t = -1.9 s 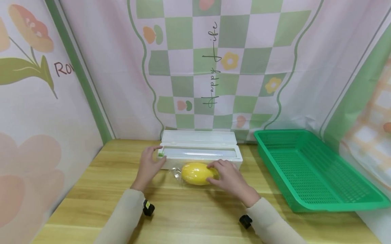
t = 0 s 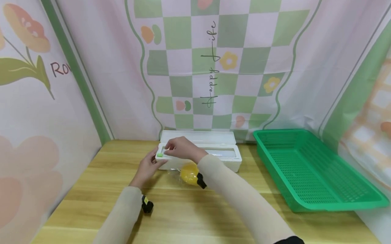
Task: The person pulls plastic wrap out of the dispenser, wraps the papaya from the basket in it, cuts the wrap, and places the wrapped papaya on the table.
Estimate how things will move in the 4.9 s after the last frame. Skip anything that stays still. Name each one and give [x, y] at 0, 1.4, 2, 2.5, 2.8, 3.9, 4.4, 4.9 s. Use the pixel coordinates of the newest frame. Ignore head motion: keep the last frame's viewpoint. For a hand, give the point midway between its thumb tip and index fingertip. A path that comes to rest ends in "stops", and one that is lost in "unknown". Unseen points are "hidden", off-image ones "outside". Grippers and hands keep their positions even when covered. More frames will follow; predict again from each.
right hand: [174, 152] [170, 156] [172, 156] [175, 156] [175, 156] [188, 157] [195, 158] [204, 158]

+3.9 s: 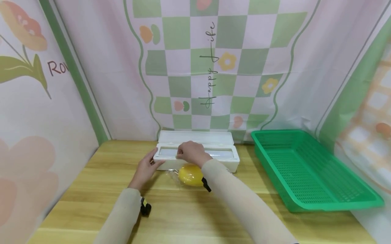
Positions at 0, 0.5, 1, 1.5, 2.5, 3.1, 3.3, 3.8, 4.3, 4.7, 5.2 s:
small green cutter slider: hidden hidden hidden hidden [217, 157] [224, 157] [230, 158] [231, 158] [235, 158] stops
right hand: [186, 158] [194, 158] [203, 158] [209, 158] [224, 159] [232, 159] [238, 159] [239, 159] [242, 159] stops

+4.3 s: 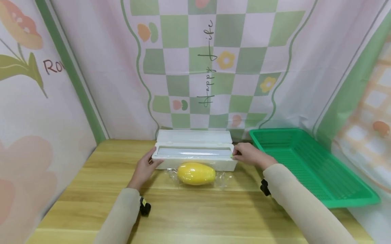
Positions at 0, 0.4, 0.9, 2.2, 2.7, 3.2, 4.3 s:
yellow papaya in clear plastic wrap: [196, 174] [196, 174] [196, 174] [195, 175] [196, 173] [197, 176] [199, 181]
left hand: [167, 152] [168, 153] [167, 153] [182, 160] [196, 176] [198, 178] [200, 180]
right hand: [241, 157] [242, 158] [242, 158] [217, 173] [213, 177] stops

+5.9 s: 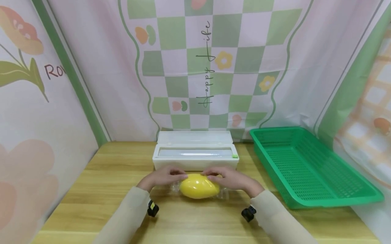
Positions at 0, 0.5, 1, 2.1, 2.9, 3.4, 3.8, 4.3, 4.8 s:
left hand: [195, 176] [194, 174] [197, 181] [197, 215] [204, 197] [205, 196] [203, 194] stops
right hand: [212, 176] [210, 180] [208, 181] [205, 180] [207, 179] [208, 180] [211, 191] [205, 189] [204, 187]

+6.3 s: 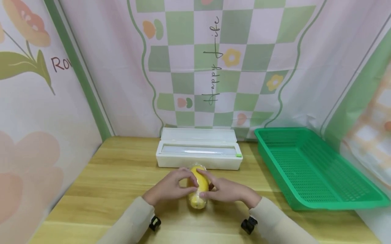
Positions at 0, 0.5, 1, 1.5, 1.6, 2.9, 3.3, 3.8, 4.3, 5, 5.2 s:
left hand: [204, 189] [201, 191] [197, 180] [204, 178] [205, 178] [207, 177] [206, 175] [206, 173] [209, 170] stops

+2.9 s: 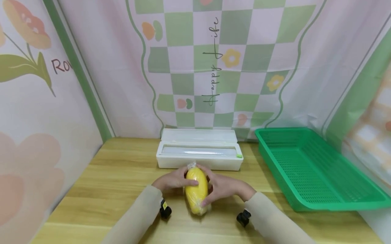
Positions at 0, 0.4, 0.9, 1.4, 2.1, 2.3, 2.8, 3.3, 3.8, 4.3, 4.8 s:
yellow papaya in clear plastic wrap: [197, 190] [195, 187] [196, 187] [197, 186] [196, 188] [197, 188] [197, 186] [196, 186] [197, 185] [200, 183] [202, 179]
left hand: [208, 178] [206, 176] [207, 174] [209, 171] [209, 172] [210, 170] [208, 177] [207, 180] [206, 180] [205, 177] [205, 177]
right hand: [207, 182] [209, 180] [208, 180] [209, 181] [208, 182] [209, 183] [209, 181] [209, 179] [214, 179] [217, 175] [222, 171]

